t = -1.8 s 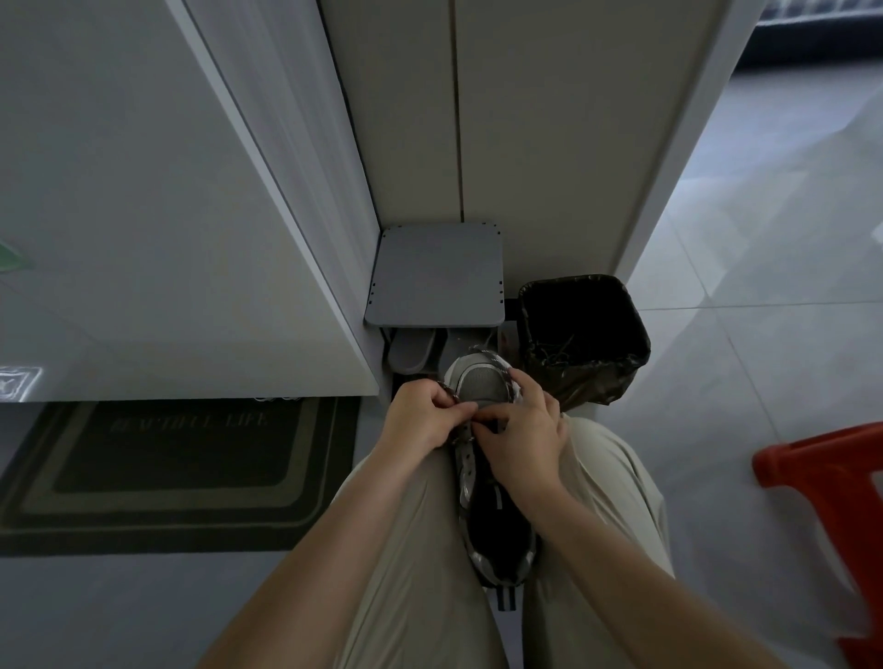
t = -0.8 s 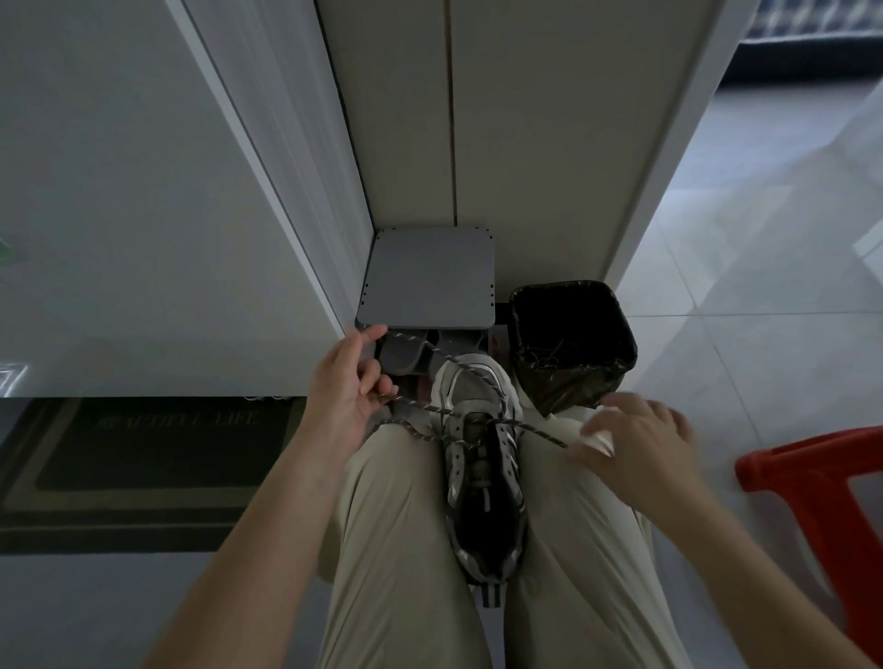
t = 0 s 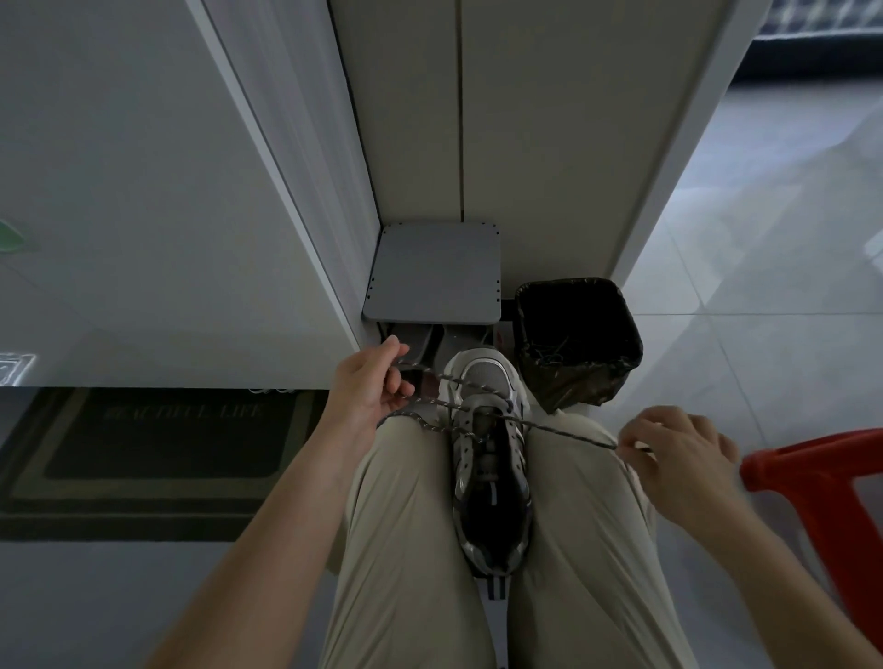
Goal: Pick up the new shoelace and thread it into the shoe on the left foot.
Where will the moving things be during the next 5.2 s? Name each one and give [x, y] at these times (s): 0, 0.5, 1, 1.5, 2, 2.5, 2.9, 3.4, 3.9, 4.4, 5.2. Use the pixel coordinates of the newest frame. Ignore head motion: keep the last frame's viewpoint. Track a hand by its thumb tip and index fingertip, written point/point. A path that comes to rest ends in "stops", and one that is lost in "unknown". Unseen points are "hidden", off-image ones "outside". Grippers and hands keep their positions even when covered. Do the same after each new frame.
dark speckled shoelace: [486, 415] [456, 401] [501, 419] [464, 402] [510, 424] [490, 419] [487, 419] [511, 407] [522, 370] [509, 421] [517, 422]
left hand: [398, 341]/[412, 350] [408, 353]/[420, 346] [452, 383]/[438, 358] [441, 374]/[441, 362] [478, 435]/[454, 422] [427, 424]/[420, 436] [387, 443]/[379, 459] [431, 394]/[430, 391] [565, 431]/[578, 455] [444, 435]/[449, 455] [519, 424]/[500, 438]
right hand: [618, 443]/[613, 444] [482, 428]/[491, 421] [601, 445]/[595, 448] [481, 413]/[487, 405] [533, 426]/[536, 424] [570, 428]/[566, 436] [584, 433]/[581, 441] [576, 374]/[574, 378] [569, 348]/[556, 332] [597, 390]/[580, 375] [503, 437]/[490, 425]

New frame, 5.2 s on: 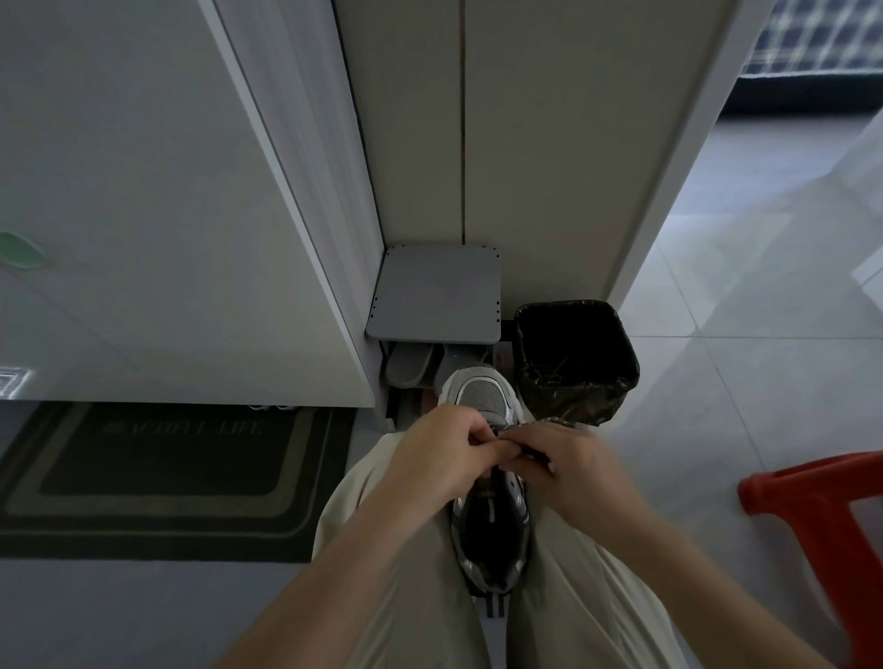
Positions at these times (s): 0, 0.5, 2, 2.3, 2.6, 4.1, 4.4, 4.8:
grey and black sneaker: [488, 490] [490, 482] [503, 530] [512, 528] [513, 530] [497, 546] [497, 535] [496, 534]
dark speckled shoelace: [517, 439] [526, 433] [548, 464] [557, 458] [540, 466] [510, 487] [509, 485] [460, 494]
left hand: [520, 441]/[500, 454] [479, 462]/[455, 469] [467, 513]/[490, 491] [484, 504]/[495, 489] [512, 492]/[509, 476] [502, 509]/[501, 482] [487, 476]/[481, 480] [372, 535]/[370, 539]
right hand: [504, 453]/[491, 441] [491, 487]/[514, 476] [536, 494]/[521, 484] [536, 484]/[526, 482] [531, 480]/[532, 483] [499, 501]/[514, 468] [503, 501]/[531, 421] [499, 500]/[529, 426]

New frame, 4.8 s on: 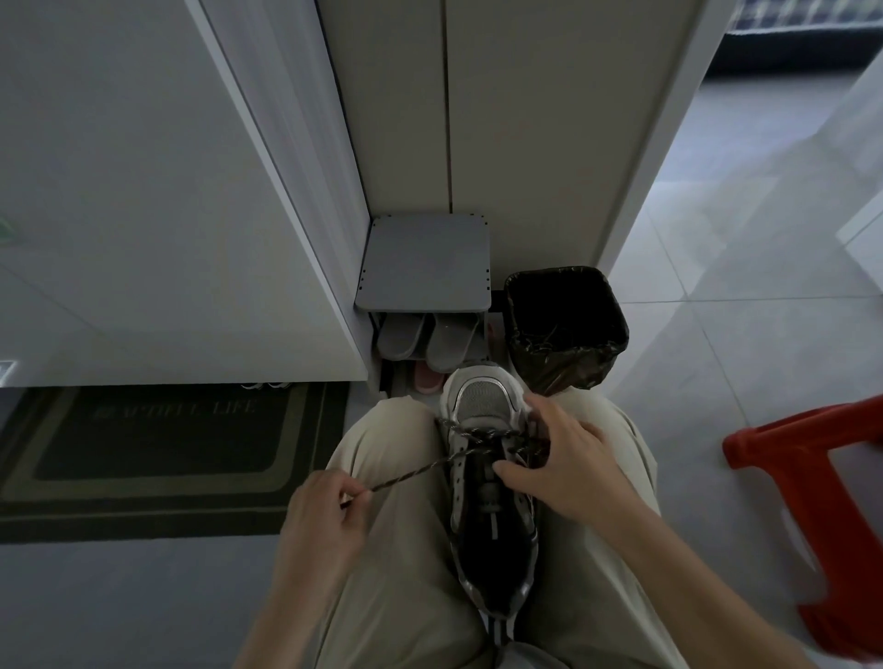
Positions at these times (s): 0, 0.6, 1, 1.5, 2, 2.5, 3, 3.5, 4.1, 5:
dark speckled shoelace: [455, 455] [474, 445] [456, 464] [480, 446] [474, 455] [482, 442] [450, 411] [438, 447] [429, 377] [454, 428]
left hand: [370, 497]/[368, 501] [428, 444]/[429, 450] [369, 510]/[371, 512] [450, 460]/[445, 467] [424, 487]/[426, 486] [458, 431]/[456, 427] [374, 359]/[382, 366] [379, 377]/[385, 385] [403, 499]/[409, 507] [455, 432]/[448, 425]
right hand: [493, 457]/[521, 385] [501, 457]/[520, 404] [497, 463]/[509, 422] [500, 461]/[502, 423] [501, 462]/[503, 432] [513, 453]/[520, 416] [513, 446]/[508, 406] [425, 364]/[435, 379] [452, 296]/[452, 309] [478, 449]/[475, 445]

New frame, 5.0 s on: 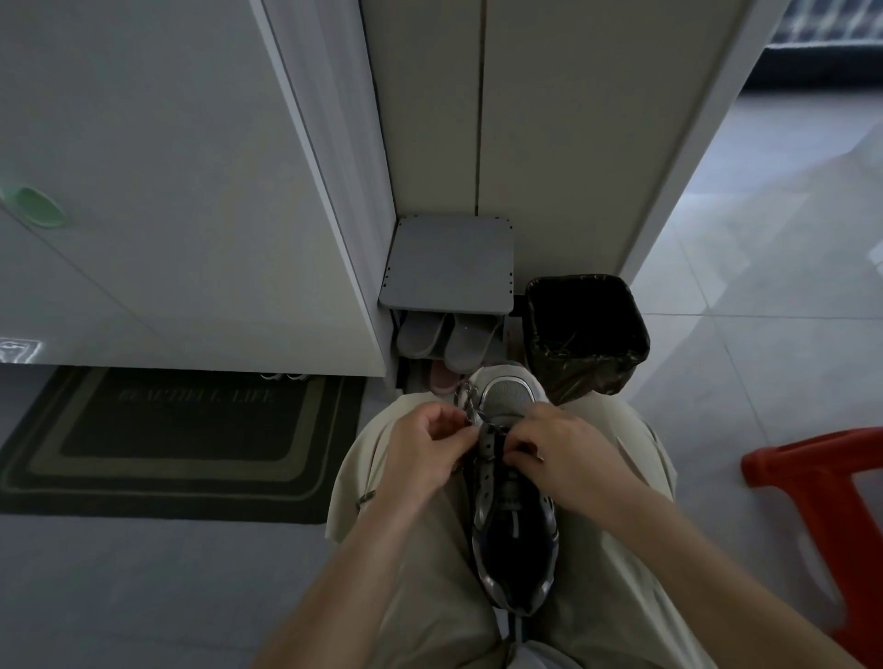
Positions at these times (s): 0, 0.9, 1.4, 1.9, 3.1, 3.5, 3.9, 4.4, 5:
grey and black sneaker: [510, 490] [514, 490] [521, 486] [517, 484] [514, 490] [515, 487] [519, 486] [520, 486] [528, 480]
dark speckled shoelace: [477, 425] [481, 426] [499, 436] [514, 438] [492, 441] [506, 444] [524, 446] [536, 445] [545, 431]
left hand: [478, 429]/[472, 422] [503, 445]/[482, 442] [531, 487]/[486, 444] [500, 476]/[481, 434] [498, 473]/[469, 392] [496, 470]/[476, 382] [492, 470]/[495, 436] [507, 456]/[498, 419] [532, 487]/[546, 493]
right hand: [501, 447]/[498, 443] [494, 447]/[495, 438] [533, 451]/[538, 453] [553, 436]/[554, 427] [500, 473]/[514, 453] [538, 461]/[551, 462] [619, 469]/[624, 477] [605, 452]/[611, 462] [601, 403]/[604, 398]

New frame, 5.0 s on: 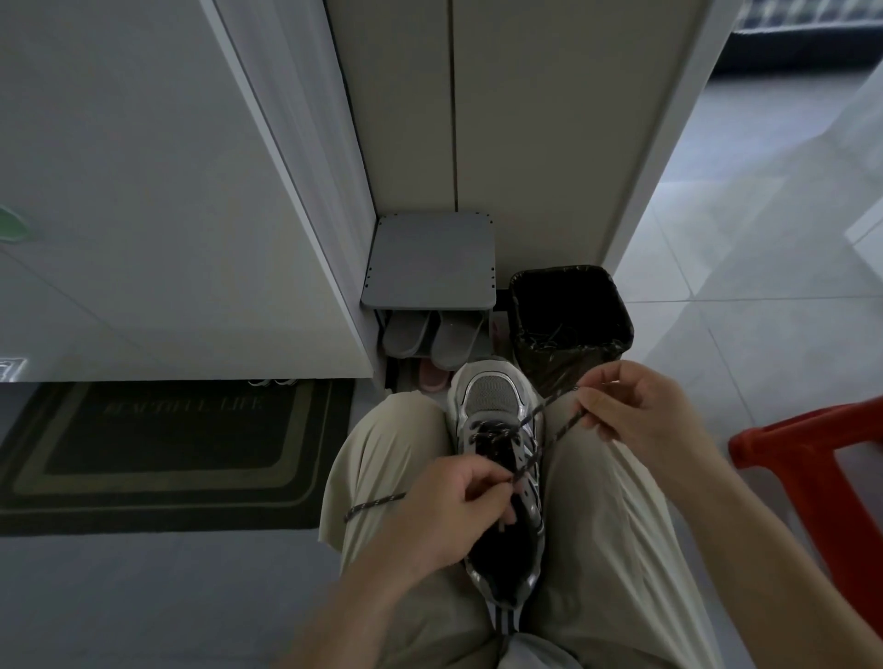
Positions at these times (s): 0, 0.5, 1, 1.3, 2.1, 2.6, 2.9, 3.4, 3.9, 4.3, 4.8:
grey and black sneaker: [501, 466] [501, 466] [510, 483] [509, 483] [510, 488] [498, 484] [498, 485] [507, 490] [500, 483] [497, 487] [495, 491]
dark speckled shoelace: [524, 425] [501, 443] [520, 442] [520, 442] [504, 439] [477, 450] [474, 460] [507, 441] [482, 459] [478, 459] [455, 477]
left hand: [512, 481]/[526, 487] [511, 457]/[516, 464] [518, 471]/[515, 443] [519, 470]/[515, 442] [510, 460]/[511, 451] [389, 461]/[393, 458] [383, 501]/[390, 505] [506, 470]/[506, 458] [416, 490]/[409, 498] [422, 463]/[425, 455] [403, 400]/[412, 390]
right hand: [579, 394]/[581, 389] [521, 478]/[504, 473] [545, 457]/[532, 449] [549, 458]/[545, 458] [510, 455]/[516, 451] [508, 465]/[535, 386] [502, 466]/[527, 433] [503, 470]/[534, 419] [512, 471]/[538, 452] [501, 464]/[516, 442] [441, 397]/[447, 393]

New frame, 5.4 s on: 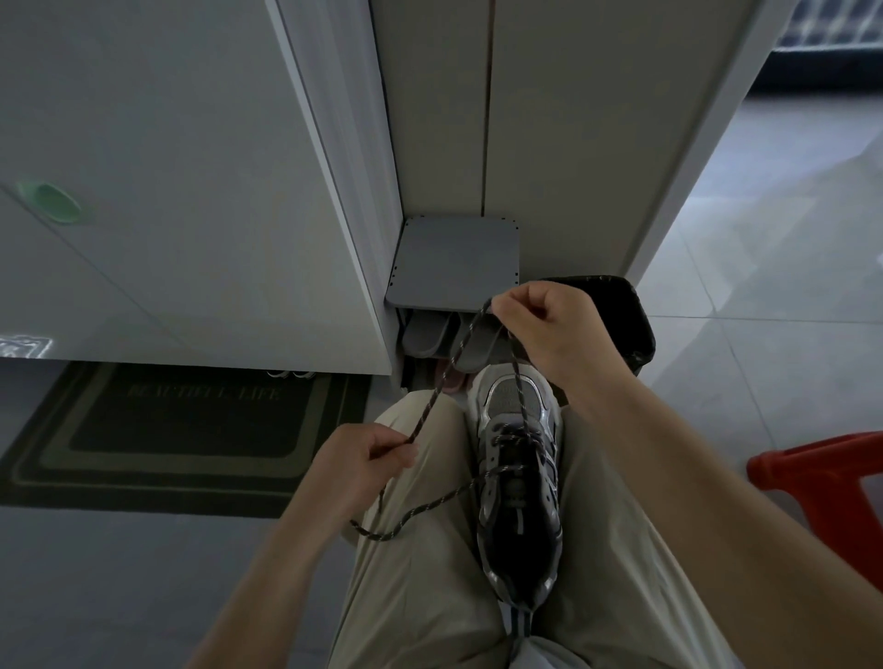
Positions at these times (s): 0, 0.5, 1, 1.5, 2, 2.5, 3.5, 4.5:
dark speckled shoelace: [462, 359] [450, 420] [475, 430] [477, 431] [506, 444] [487, 437] [498, 443] [526, 457]
left hand: [419, 447]/[424, 447] [463, 461]/[460, 459] [484, 447]/[478, 442] [515, 458]/[491, 449] [497, 480]/[485, 446] [497, 480]/[486, 454] [496, 484]/[492, 460] [476, 463]/[473, 466]
right hand: [494, 295]/[494, 319] [459, 342]/[452, 323] [510, 469]/[510, 460] [499, 463]/[495, 459] [599, 462]/[600, 461] [503, 463]/[504, 470] [502, 475]/[511, 471] [629, 485]/[645, 491]

